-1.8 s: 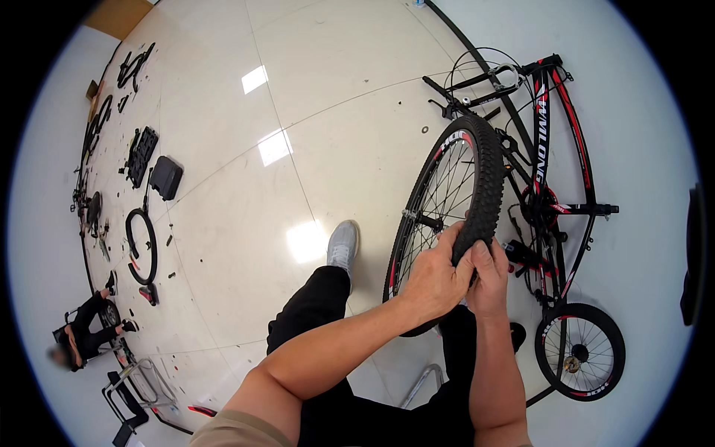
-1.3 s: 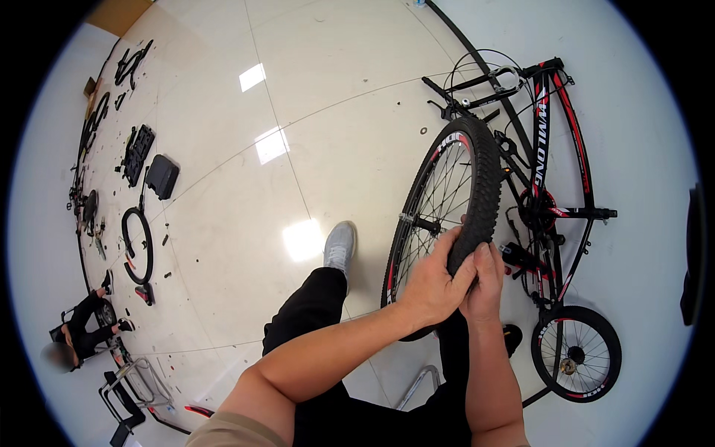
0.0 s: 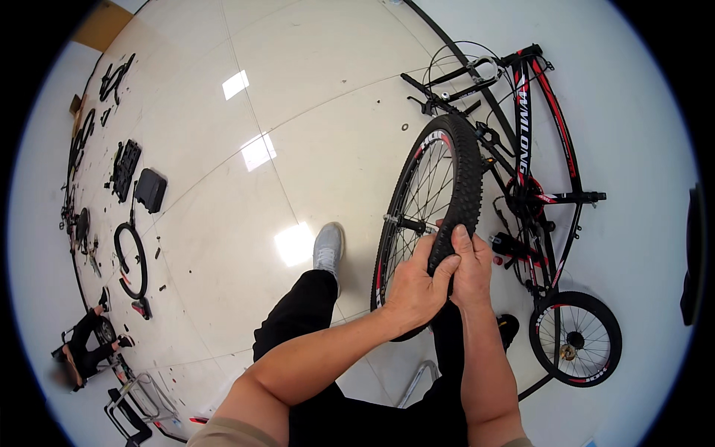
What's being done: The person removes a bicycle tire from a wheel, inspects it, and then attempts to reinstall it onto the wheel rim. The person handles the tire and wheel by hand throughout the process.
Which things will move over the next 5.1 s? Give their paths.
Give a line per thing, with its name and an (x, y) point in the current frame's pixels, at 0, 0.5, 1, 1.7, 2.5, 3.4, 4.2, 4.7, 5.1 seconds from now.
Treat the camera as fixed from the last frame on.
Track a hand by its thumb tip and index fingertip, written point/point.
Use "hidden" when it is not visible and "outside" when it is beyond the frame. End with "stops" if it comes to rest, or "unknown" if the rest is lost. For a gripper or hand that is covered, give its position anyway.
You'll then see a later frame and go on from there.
bicycle front wheel with black knobby tire: (428, 227) (423, 226) (418, 236) (422, 242) (425, 243) (423, 247) (402, 283) (399, 304) (403, 321)
left hand: (455, 258)/(441, 240) (415, 212)/(413, 210) (426, 206)/(425, 209) (420, 246)/(423, 250) (416, 258)/(419, 241) (409, 249)/(412, 232) (385, 317)/(381, 299) (386, 318)/(395, 308) (397, 340)/(401, 315)
right hand: (462, 226)/(439, 228) (453, 232)/(426, 225) (447, 236)/(433, 250) (428, 230)/(406, 227) (427, 226)/(410, 221) (425, 223)/(407, 223) (425, 274)/(405, 266) (409, 340)/(394, 312) (412, 337)/(391, 319)

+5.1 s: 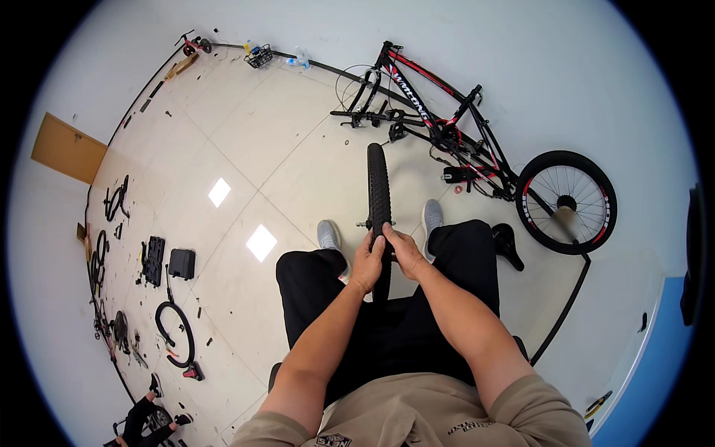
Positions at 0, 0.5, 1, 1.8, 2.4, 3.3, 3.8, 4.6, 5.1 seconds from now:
bicycle front wheel with black knobby tire: (380, 223) (375, 221) (374, 215) (377, 212) (381, 206) (369, 207) (360, 207) (363, 205) (363, 211)
left hand: (381, 236)/(380, 226) (377, 233)/(376, 225) (374, 238)/(376, 238) (379, 231)/(377, 232) (383, 226)/(378, 222) (367, 211)/(368, 211) (353, 218)/(363, 220) (361, 218)/(370, 219) (367, 225)/(367, 224)
right hand: (386, 223)/(376, 233) (379, 219)/(374, 230) (380, 203)/(373, 215) (376, 216)/(372, 218) (395, 200)/(389, 203) (373, 231)/(371, 231) (366, 229)/(365, 234) (370, 235)/(370, 232) (372, 238)/(376, 244)

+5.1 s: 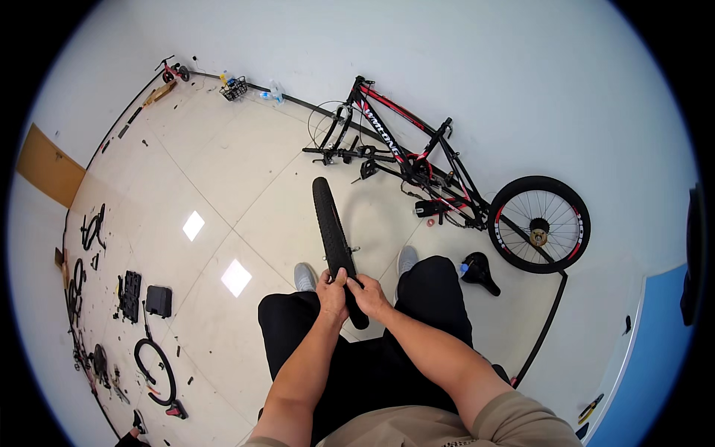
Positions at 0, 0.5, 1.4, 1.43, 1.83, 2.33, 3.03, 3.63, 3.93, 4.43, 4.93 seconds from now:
left hand: (342, 267)/(342, 265) (338, 263)/(341, 259) (341, 267)/(346, 264) (341, 267)/(346, 264) (349, 264)/(353, 260) (351, 263)/(350, 260) (329, 254)/(338, 256) (329, 250)/(334, 253) (321, 249)/(331, 256) (318, 235)/(333, 248) (322, 256)/(332, 260)
right hand: (347, 279)/(352, 284) (346, 271)/(345, 273) (349, 262)/(345, 263) (349, 262)/(345, 263) (356, 258)/(353, 260) (358, 257)/(354, 260) (367, 257)/(364, 262) (348, 282)/(344, 282) (344, 280)/(341, 283) (335, 278)/(337, 281) (334, 267)/(335, 264)

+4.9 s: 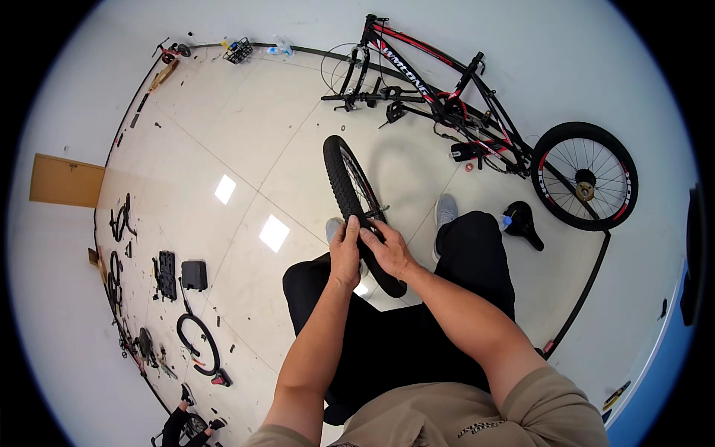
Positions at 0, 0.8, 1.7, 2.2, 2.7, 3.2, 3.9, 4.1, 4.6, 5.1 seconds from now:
left hand: (349, 217)/(361, 219) (354, 211)/(365, 216) (340, 223)/(361, 224) (345, 221)/(358, 223) (346, 221)/(357, 223) (345, 223)/(363, 219) (349, 227)/(360, 221) (348, 225)/(356, 223) (348, 223)/(363, 223) (362, 226)/(369, 217)
right hand: (363, 228)/(365, 224) (365, 223)/(366, 218) (354, 233)/(355, 217) (357, 228)/(355, 216) (359, 228)/(356, 220) (360, 225)/(356, 216) (358, 221)/(355, 216) (353, 225)/(351, 219) (358, 225)/(358, 217) (373, 224)/(371, 218)

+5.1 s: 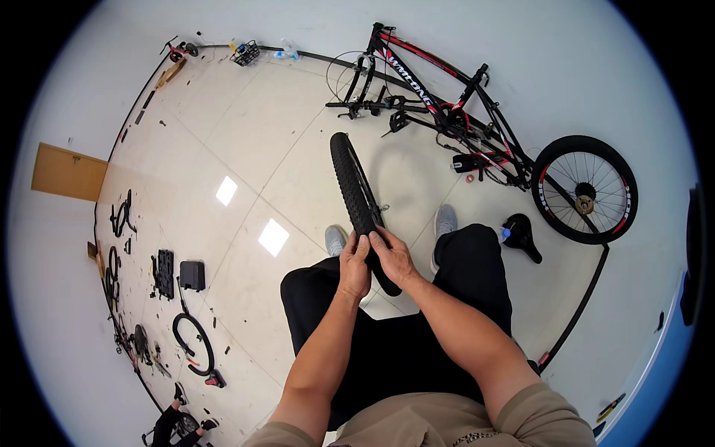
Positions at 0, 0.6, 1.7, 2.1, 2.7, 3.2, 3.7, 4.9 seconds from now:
bicycle front wheel with black knobby tire: (363, 213) (365, 215) (361, 214) (360, 214) (364, 212) (364, 210) (368, 218) (378, 230)
left hand: (361, 234)/(368, 225) (363, 229)/(372, 225) (356, 231)/(360, 225) (361, 245)/(369, 241) (368, 239)/(371, 237) (371, 240)/(374, 235) (378, 244)/(376, 240) (381, 239)/(378, 226)

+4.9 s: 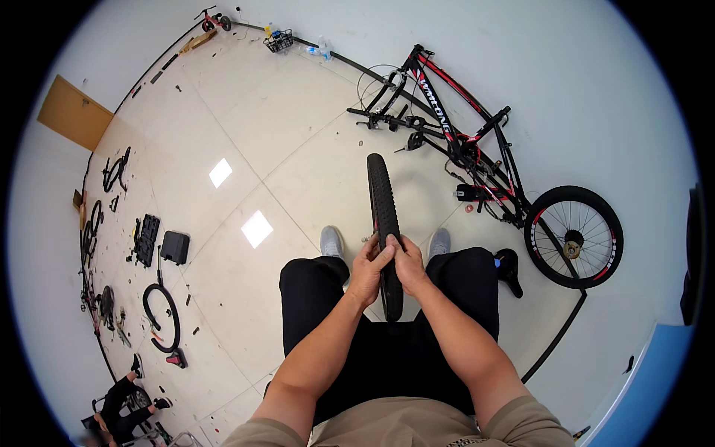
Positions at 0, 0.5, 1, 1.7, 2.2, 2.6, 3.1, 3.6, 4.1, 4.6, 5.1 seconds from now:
bicycle front wheel with black knobby tire: (384, 237) (384, 232) (382, 215) (373, 177) (375, 176) (363, 183) (354, 187) (375, 181) (380, 181) stops
left hand: (388, 245)/(383, 233) (387, 236)/(380, 226) (387, 223)/(377, 216) (371, 194)/(371, 188) (333, 167)/(348, 176) (334, 160)/(345, 163) (313, 160)/(329, 164) (345, 160)/(357, 164) (352, 163)/(363, 168) (355, 164)/(364, 169) (357, 160)/(364, 166)
right hand: (390, 235)/(381, 239) (388, 225)/(380, 231) (389, 186)/(376, 203) (372, 172)/(367, 167) (358, 185)/(363, 178) (389, 196)/(383, 198) (405, 179)/(399, 180) (360, 190)/(362, 200) (358, 203)/(359, 203) stops

